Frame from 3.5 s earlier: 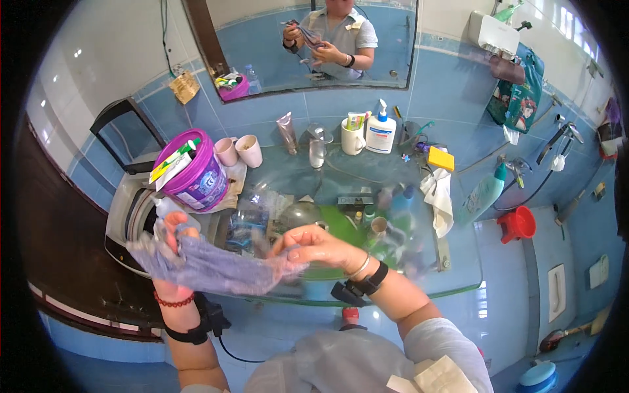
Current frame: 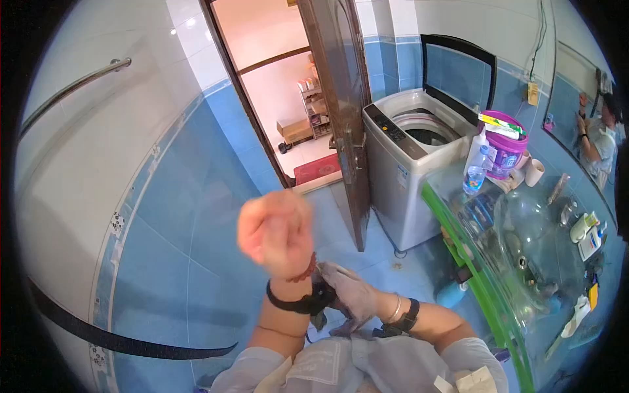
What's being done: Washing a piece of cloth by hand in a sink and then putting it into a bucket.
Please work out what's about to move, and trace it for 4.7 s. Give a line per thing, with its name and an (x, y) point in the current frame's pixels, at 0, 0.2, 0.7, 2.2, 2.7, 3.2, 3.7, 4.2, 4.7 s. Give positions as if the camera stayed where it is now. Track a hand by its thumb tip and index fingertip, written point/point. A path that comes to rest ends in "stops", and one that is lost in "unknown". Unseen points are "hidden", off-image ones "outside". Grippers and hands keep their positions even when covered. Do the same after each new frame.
lavender patterned cloth: (344, 295) (333, 301) (305, 296) (321, 196) (325, 172) (278, 176) (288, 184) (288, 200) (273, 181)
left hand: (267, 213)/(281, 204) (227, 247)/(238, 234) (215, 227)/(219, 210) (315, 179)/(320, 174) (324, 164)/(304, 152) (297, 160)/(292, 154) (293, 169)/(288, 164) (269, 186)/(278, 183) (301, 183)/(300, 168)
right hand: (331, 300)/(315, 275) (319, 312)/(303, 272) (302, 284)/(293, 268) (315, 106)/(316, 100) (304, 123)/(305, 108) (295, 133)/(276, 131) (288, 165)/(288, 152) (277, 191)/(277, 191) (308, 104)/(293, 104)

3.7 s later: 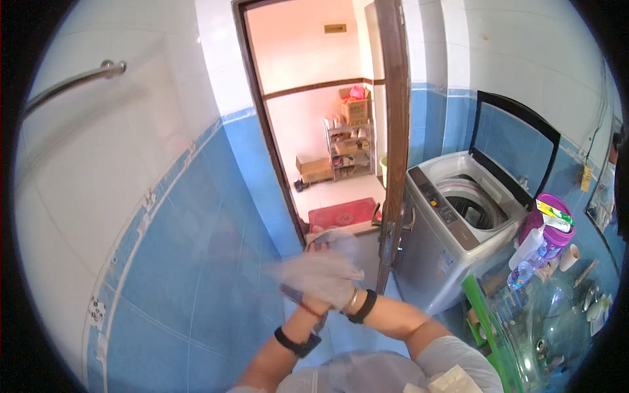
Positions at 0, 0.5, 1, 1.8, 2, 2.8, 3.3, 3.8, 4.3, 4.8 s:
lavender patterned cloth: (322, 272) (320, 290) (308, 276) (315, 236) (311, 200) (320, 172) (307, 152) (293, 143) (305, 138) (300, 141)
left hand: (332, 257)/(325, 246) (294, 262)/(306, 259) (347, 287)/(348, 267) (316, 222)/(321, 225) (316, 204)/(319, 198) (322, 168)/(326, 169) (305, 150)/(303, 150) (284, 141)/(287, 142) (302, 136)/(302, 136) (294, 145)/(292, 147)
right hand: (324, 246)/(327, 231) (311, 285)/(310, 284) (372, 183)/(350, 179) (362, 164)/(354, 164) (363, 157)/(356, 157) (350, 160)/(353, 164) (356, 158)/(360, 162) (346, 143)/(348, 145) (307, 136)/(306, 140) (304, 134)/(303, 136)

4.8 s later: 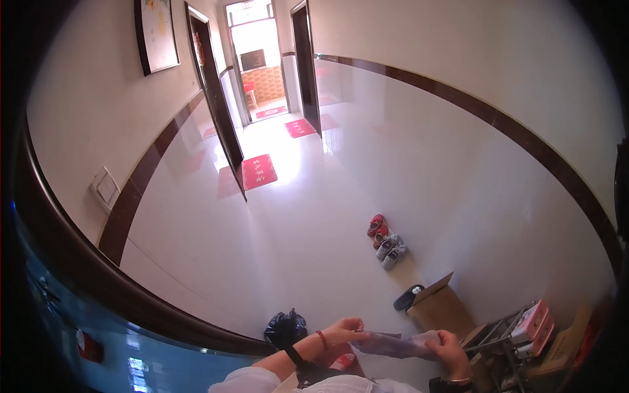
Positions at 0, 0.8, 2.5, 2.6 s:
lavender patterned cloth: (395, 345) (420, 361) outside outside
left hand: (367, 334)/(361, 332) (402, 342)/(405, 339) outside outside
right hand: (426, 343)/(430, 336) (429, 382)/(433, 378) outside outside

